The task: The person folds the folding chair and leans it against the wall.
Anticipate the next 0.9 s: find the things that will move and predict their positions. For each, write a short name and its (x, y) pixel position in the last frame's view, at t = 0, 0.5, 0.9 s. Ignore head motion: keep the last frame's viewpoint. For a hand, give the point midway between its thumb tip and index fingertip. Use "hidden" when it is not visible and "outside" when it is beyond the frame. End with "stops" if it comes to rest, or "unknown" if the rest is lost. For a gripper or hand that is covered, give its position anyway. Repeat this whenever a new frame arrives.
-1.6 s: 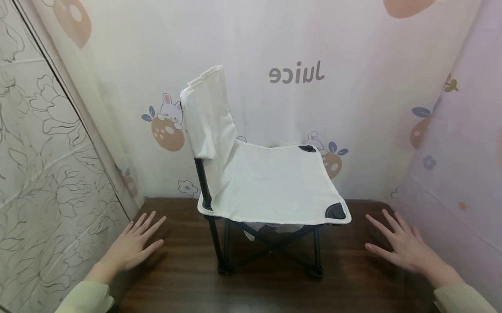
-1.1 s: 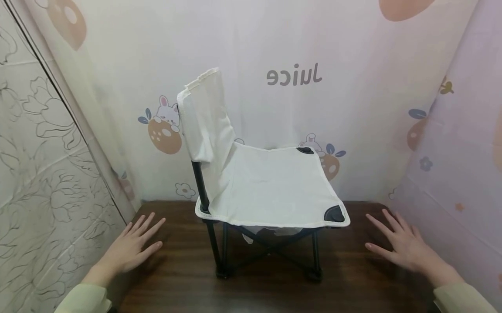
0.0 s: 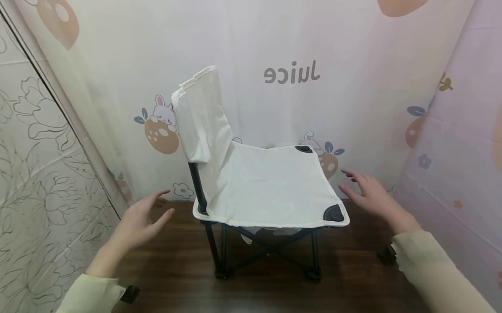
left hand: (177, 202) (181, 198) (192, 205)
right hand: (350, 179) (329, 154) (319, 149)

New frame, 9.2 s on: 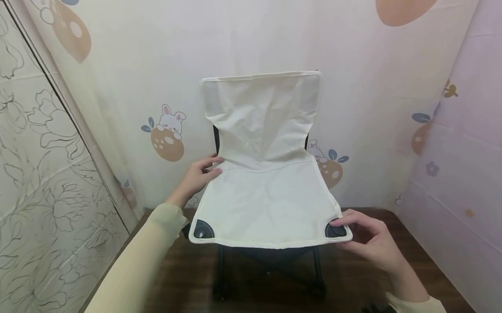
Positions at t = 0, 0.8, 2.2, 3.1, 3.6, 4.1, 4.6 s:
left hand: (229, 166) (227, 166) (200, 232) (209, 229) (212, 227) stops

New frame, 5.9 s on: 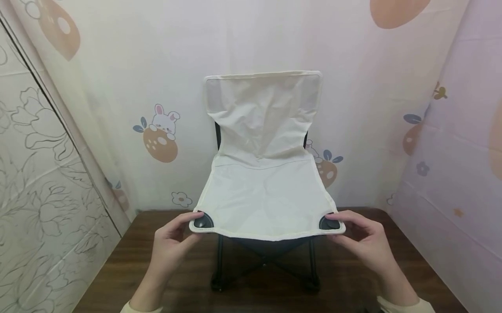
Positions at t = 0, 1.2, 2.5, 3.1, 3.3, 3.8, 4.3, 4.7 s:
left hand: (209, 226) (211, 218) (213, 216) (215, 214) (215, 213) (217, 211) stops
right hand: (340, 229) (336, 221) (334, 219) (333, 217) (332, 216) (331, 214) stops

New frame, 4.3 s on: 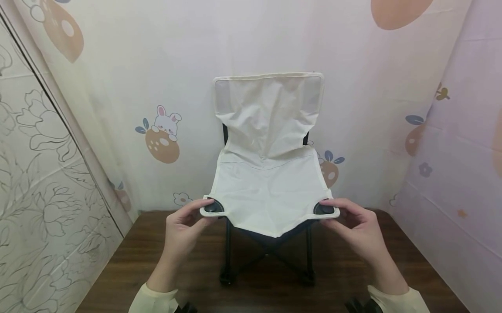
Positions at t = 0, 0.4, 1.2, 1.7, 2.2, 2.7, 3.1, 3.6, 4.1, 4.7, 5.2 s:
left hand: (220, 211) (221, 210) (223, 207) (223, 206) (223, 204) (224, 203) (226, 202) (227, 199) (228, 198) (228, 196) (231, 195)
right hand: (332, 214) (332, 213) (331, 209) (330, 209) (330, 207) (329, 205) (328, 204) (328, 202) (327, 200) stops

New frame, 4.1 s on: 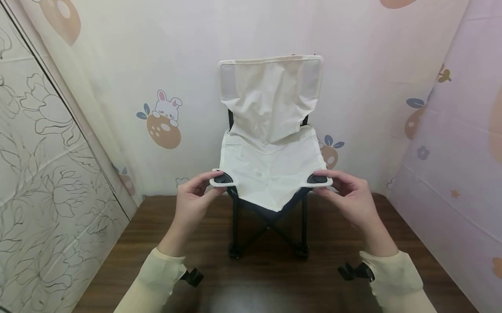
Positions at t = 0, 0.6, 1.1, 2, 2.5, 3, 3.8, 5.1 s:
left hand: (229, 182) (229, 180) (232, 179) (234, 177) (236, 176) (237, 175) (238, 173) (240, 171)
right hand: (325, 183) (324, 183) (324, 181) (322, 178) (322, 177) (321, 176) (318, 175) (315, 173)

